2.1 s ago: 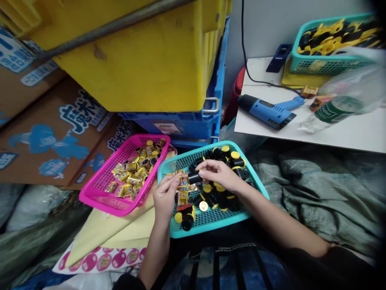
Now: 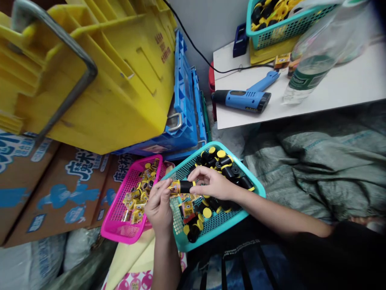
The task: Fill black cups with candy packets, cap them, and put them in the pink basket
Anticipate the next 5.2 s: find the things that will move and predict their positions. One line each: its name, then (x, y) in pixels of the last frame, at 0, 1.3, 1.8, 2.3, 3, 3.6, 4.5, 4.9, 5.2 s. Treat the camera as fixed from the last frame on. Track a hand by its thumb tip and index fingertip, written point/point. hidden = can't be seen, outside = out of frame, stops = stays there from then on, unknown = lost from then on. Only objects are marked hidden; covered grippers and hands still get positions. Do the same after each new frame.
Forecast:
black cup with yellow cap: (186, 187) (181, 198) (136, 200) hidden hidden hidden hidden hidden hidden
yellow printed packet: (175, 188) (176, 202) (133, 205) hidden hidden hidden hidden hidden hidden
yellow printed packet: hidden hidden hidden hidden hidden (179, 198) (173, 190) (170, 191) (173, 190)
left hand: (167, 189)/(168, 181) (189, 202)/(182, 190) (148, 199)/(140, 191) (183, 205)/(186, 203) (181, 203)/(182, 200) (171, 208)/(175, 207) (164, 197)/(161, 196) (167, 193)/(161, 187) (171, 192)/(163, 184)
right hand: (190, 191)/(191, 182) (183, 194)/(172, 191) (174, 196)/(176, 192) (196, 194)/(195, 191) (190, 182)/(187, 182) (175, 185)/(185, 194) (171, 191)/(183, 191) (171, 193)/(178, 194) (172, 191)/(182, 193)

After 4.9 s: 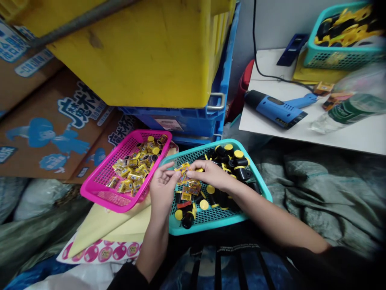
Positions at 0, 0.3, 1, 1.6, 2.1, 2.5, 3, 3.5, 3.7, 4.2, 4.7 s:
black cup with yellow cap: hidden hidden (200, 171) (197, 163) (196, 175) (195, 181) hidden hidden hidden hidden hidden
yellow printed packet: (183, 171) (187, 171) (184, 174) (185, 175) (189, 178) (189, 184) hidden hidden hidden hidden hidden
left hand: (181, 172)/(173, 164) (186, 173)/(175, 162) (180, 172)/(178, 169) (180, 174)/(181, 169) (195, 182)/(191, 172) (199, 185)/(195, 176) (148, 177)/(141, 167) (184, 181)/(186, 177) (186, 178)/(188, 175) (190, 176)/(189, 176) (190, 177)/(184, 169)
right hand: (186, 173)/(190, 177) (186, 172)/(195, 177) (195, 165)/(194, 168) (198, 168)/(198, 167) (199, 169)/(190, 168) (198, 175)/(186, 174) (193, 188)/(194, 182) (194, 182)/(196, 179) (194, 181)/(196, 182) (196, 182)/(197, 183) (192, 176)/(190, 170)

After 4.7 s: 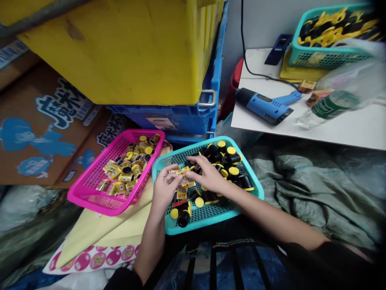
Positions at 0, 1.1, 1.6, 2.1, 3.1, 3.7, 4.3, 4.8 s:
black cup with yellow cap: hidden (181, 162) (196, 167) (201, 160) (199, 167) (198, 160) (197, 163) (191, 171)
yellow printed packet: (183, 172) (172, 172) (182, 170) (184, 173) (188, 172) (184, 169) (183, 171) (183, 175)
left hand: (184, 175)/(178, 167) (174, 174)/(167, 164) (182, 172)/(176, 160) (181, 169)/(177, 165) (185, 169)/(181, 165) (184, 169)/(178, 164) (175, 167)/(176, 165) (190, 176)/(185, 169)
right hand: (186, 174)/(184, 168) (185, 163)/(180, 161) (184, 169)/(188, 174) (206, 158)/(200, 154) (192, 165)/(192, 169) (205, 163)/(200, 152) (204, 165)/(200, 156) (195, 179)/(194, 169)

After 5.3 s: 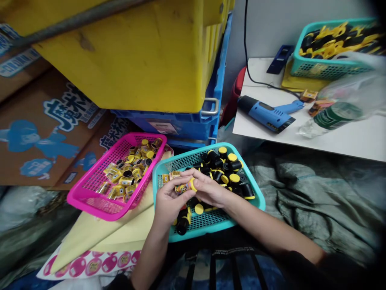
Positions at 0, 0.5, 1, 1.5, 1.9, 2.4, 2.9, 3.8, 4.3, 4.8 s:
black cup with yellow cap: (188, 185) (118, 181) hidden hidden hidden hidden hidden hidden hidden hidden
yellow printed packet: (182, 188) (115, 183) hidden hidden hidden hidden hidden hidden hidden hidden
black cup with yellow cap: hidden hidden hidden hidden hidden hidden hidden (194, 176) (193, 185) hidden
yellow printed packet: hidden (174, 180) (173, 180) (182, 180) (182, 179) (179, 176) (173, 176) (187, 181) (186, 188) hidden
left hand: (194, 191)/(189, 181) (131, 176)/(118, 168) (163, 183)/(164, 180) (178, 181)/(171, 172) (175, 178)/(171, 170) (178, 178)/(171, 168) (167, 176)/(167, 174) (182, 182)/(183, 175) (197, 190)/(193, 180) unknown
right hand: (194, 182)/(182, 177) (181, 185)/(182, 183) (180, 186)/(180, 186) (188, 177)/(187, 179) (186, 179)/(187, 180) (177, 176)/(184, 180) (188, 179)/(188, 179) (196, 181)/(193, 172) (197, 179)/(187, 179) (184, 182)/(184, 182)

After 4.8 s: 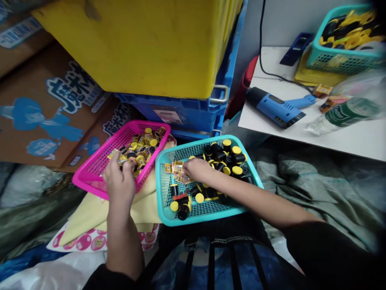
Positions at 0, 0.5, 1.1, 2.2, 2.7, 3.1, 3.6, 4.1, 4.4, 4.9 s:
black cup with yellow cap: hidden hidden hidden (192, 165) (189, 171) (188, 177) (182, 178) (122, 162) hidden hidden
yellow printed packet: (179, 168) (173, 168) (176, 166) (185, 169) (184, 175) (182, 181) (177, 181) (119, 163) hidden hidden
right hand: (186, 172)/(186, 172) (176, 175)/(181, 177) (189, 155)/(191, 157) (193, 169)/(191, 161) (193, 165)/(181, 165) (193, 172)/(184, 170) (185, 175)/(181, 171) (183, 171)/(186, 167) (183, 167)/(187, 168) (180, 162)/(180, 164)

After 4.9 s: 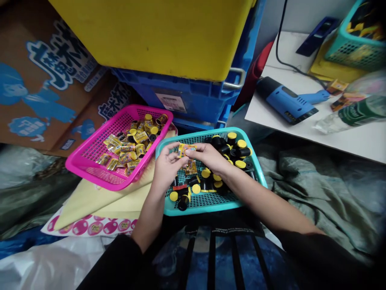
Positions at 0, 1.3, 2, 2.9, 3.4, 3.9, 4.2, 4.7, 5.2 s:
black cup with yellow cap: hidden (199, 158) (204, 165) (200, 156) (200, 157) (198, 155) (194, 161) (189, 167) hidden
yellow printed packet: (186, 151) (182, 160) (190, 159) (188, 160) (187, 159) (188, 158) (186, 164) (182, 170) hidden
left hand: (189, 157)/(180, 145) (175, 156)/(175, 154) (186, 158)/(184, 154) (183, 158)/(183, 153) (180, 156)/(181, 151) (190, 163)/(190, 153) (196, 167)/(193, 156) (192, 174)/(190, 163) (152, 158)/(150, 150)
right hand: (185, 153)/(184, 154) (204, 159)/(199, 151) (198, 154)/(198, 161) (206, 157)/(202, 150) (205, 155)/(199, 151) (200, 158)/(197, 150) (200, 156)/(189, 151) (193, 163)/(183, 163) (185, 162)/(189, 162)

